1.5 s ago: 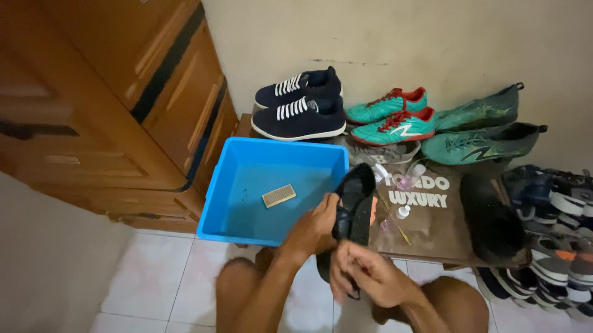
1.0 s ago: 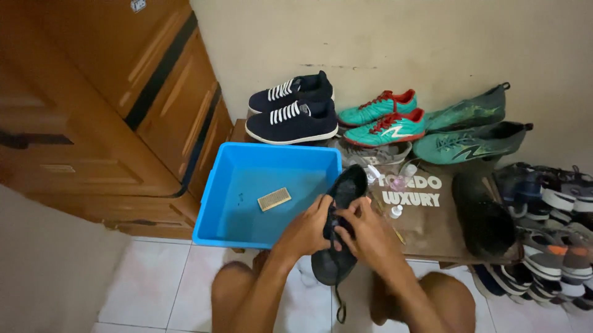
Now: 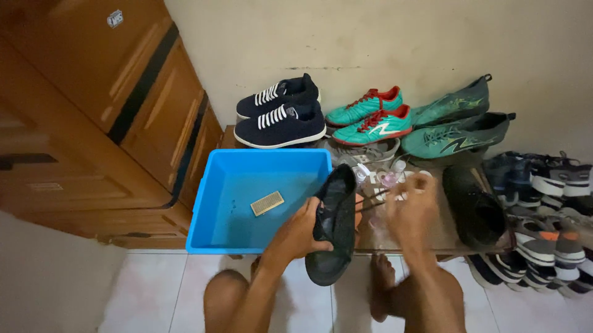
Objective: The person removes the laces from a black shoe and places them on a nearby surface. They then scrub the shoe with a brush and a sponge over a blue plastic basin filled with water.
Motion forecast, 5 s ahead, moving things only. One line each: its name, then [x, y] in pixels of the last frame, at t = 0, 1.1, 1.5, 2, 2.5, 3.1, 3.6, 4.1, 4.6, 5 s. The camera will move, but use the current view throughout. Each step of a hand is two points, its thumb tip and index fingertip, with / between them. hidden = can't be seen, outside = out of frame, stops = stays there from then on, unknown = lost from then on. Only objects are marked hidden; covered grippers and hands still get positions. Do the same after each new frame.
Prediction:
black shoelace: [371, 201] [326, 220] [377, 207] [328, 217] [332, 227] [320, 246] [326, 214] [296, 206] [314, 206] [309, 207]
left hand: [330, 249]/[319, 213] [331, 248]/[320, 213] [332, 249]/[320, 209] [333, 250]/[320, 210] [331, 246]/[323, 211] [320, 217]/[321, 212] [327, 240]/[322, 215] [300, 200]/[299, 200] [321, 206]/[319, 205] [300, 204]/[306, 201]
right hand: [394, 194]/[400, 190] [335, 224]/[333, 215] [414, 186]/[416, 193] [333, 223]/[338, 208] [338, 230]/[342, 230] [329, 261]/[320, 251] [325, 219]/[330, 216] [324, 211]/[325, 206] [337, 198]/[336, 196] [358, 203]/[353, 199]

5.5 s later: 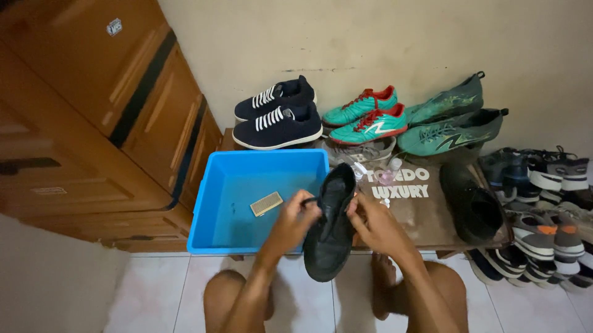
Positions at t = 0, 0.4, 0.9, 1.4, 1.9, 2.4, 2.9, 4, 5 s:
black shoelace: [310, 203] [373, 200] [418, 208] [420, 227] [400, 223] [419, 229] stops
left hand: [318, 208]/[314, 212] [328, 231]/[317, 211] [319, 223]/[319, 203] [321, 212]/[320, 216] [315, 210]/[314, 217] [316, 209]/[315, 215] [313, 211]/[311, 216] [336, 209]/[336, 211] [334, 211]/[339, 214]
right hand: [351, 214]/[352, 212] [393, 189]/[391, 190] [531, 199]/[523, 201] [356, 218]/[360, 211] [447, 200]/[451, 202] [358, 217]/[364, 215] [365, 209]/[356, 218] [352, 225]/[338, 199] [349, 221]/[353, 201]

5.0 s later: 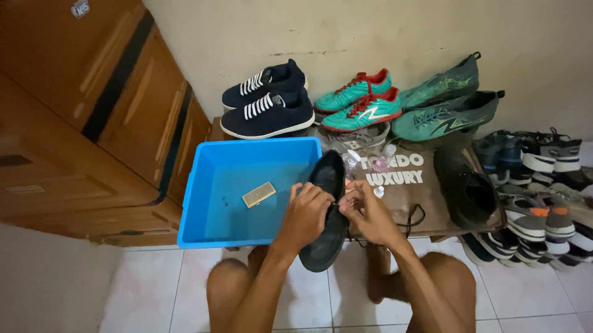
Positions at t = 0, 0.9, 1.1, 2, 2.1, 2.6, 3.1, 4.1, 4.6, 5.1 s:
black shoelace: [411, 219] [411, 219] [410, 220] [301, 202] [297, 199] [309, 214] [311, 208] [283, 209] [316, 212] [305, 207]
left hand: [328, 200]/[333, 203] [272, 177]/[275, 182] [305, 219]/[295, 211] [319, 204]/[316, 202] [309, 198]/[300, 203] [318, 210]/[324, 212] [324, 213]/[325, 213] [281, 196]/[289, 192] [317, 209]/[325, 200] [306, 200]/[307, 192]
right hand: [344, 209]/[347, 188] [350, 212]/[333, 192] [349, 214]/[332, 193] [326, 207]/[327, 205] [324, 209]/[331, 207] [321, 213]/[315, 206] [328, 206]/[317, 207] [324, 220]/[318, 204] [332, 207]/[322, 205] [339, 200]/[322, 186]

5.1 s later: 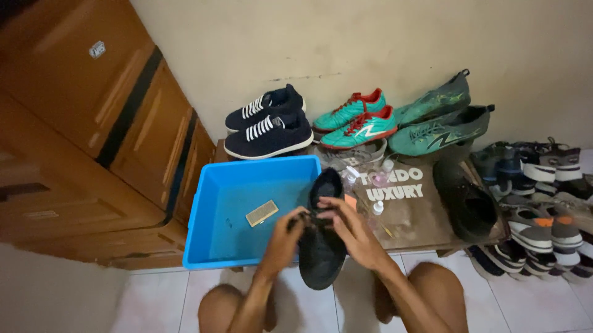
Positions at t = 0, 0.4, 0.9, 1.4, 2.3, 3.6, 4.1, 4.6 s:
black shoe: [323, 231] [331, 227] [331, 227] [331, 227] [327, 220] [295, 205] [284, 196] [292, 176]
black shoelace: [306, 222] [333, 218] [382, 216] [426, 200] [420, 208] stops
left hand: [306, 215]/[308, 208] [328, 220]/[335, 207] [379, 233]/[374, 201] [340, 205]/[344, 202] [336, 274]/[308, 223] [289, 249]/[248, 198] [279, 232]/[250, 195] [291, 215]/[256, 180]
right hand: [337, 214]/[321, 201] [327, 237]/[332, 193] [376, 214]/[382, 207] [429, 206]/[438, 189] [364, 201]/[363, 188] [344, 189]/[353, 177] [370, 180]/[369, 171] [357, 180]/[364, 170]

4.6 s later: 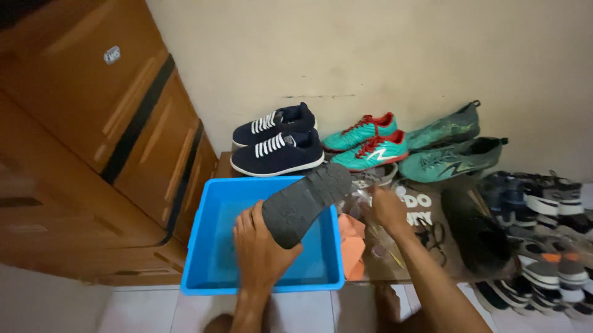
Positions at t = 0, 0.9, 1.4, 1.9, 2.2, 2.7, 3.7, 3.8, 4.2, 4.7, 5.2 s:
black shoe: [304, 203] [284, 209] [275, 231] [275, 230] [275, 231] [274, 231] [280, 225] [280, 226] [279, 227] [279, 227] [272, 213]
clear spray bottle with white nozzle: [371, 213] [341, 227] [325, 227] [320, 218] [322, 216] [337, 211] [314, 222] [316, 217] [335, 212] [342, 210] [365, 204]
left hand: [298, 241]/[264, 203] [280, 246]/[246, 209] [272, 268]/[235, 228] [273, 270]/[240, 231] [273, 270]/[238, 231] [275, 270]/[237, 232] [277, 257]/[250, 226] [275, 259]/[253, 227] [277, 261]/[244, 224] [277, 262]/[242, 223] [277, 255]/[243, 224]
right hand: [364, 205]/[372, 195] [337, 207]/[329, 213] [328, 203]/[320, 226] [319, 203]/[323, 229] [318, 203]/[327, 227] [335, 195]/[338, 218] [306, 212]/[308, 228] [311, 205]/[306, 221] [329, 196]/[339, 225] [333, 195]/[341, 216] [358, 182]/[355, 180]

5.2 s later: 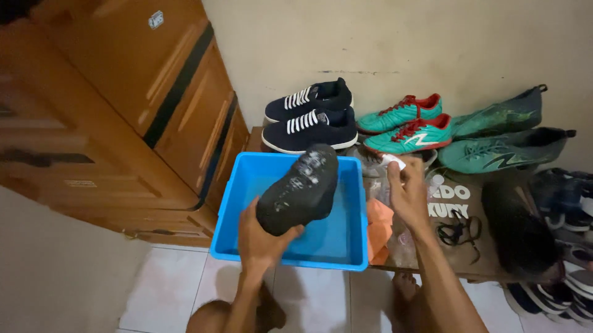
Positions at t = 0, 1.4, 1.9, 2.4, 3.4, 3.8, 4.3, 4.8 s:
black shoe: [299, 190] [288, 192] [264, 188] [262, 191] [260, 193] [265, 195] [295, 206] [299, 199]
clear spray bottle with white nozzle: [397, 190] hidden [377, 186] stops
wooden scrub brush: hidden hidden [291, 204] [296, 208] [308, 195] [317, 189] [331, 181] [336, 179]
left hand: [300, 232]/[268, 198] [288, 227]/[252, 193] [266, 224]/[228, 189] [261, 226]/[229, 190] [263, 233]/[228, 199] [268, 230]/[229, 195] [291, 243]/[264, 198] [290, 232]/[267, 192]
right hand: [391, 166]/[387, 164] [349, 185]/[353, 188] [311, 211]/[313, 200] [313, 196]/[314, 195] [307, 203]/[303, 187] [321, 193]/[322, 169] [325, 193]/[327, 168] [328, 188]/[332, 162]

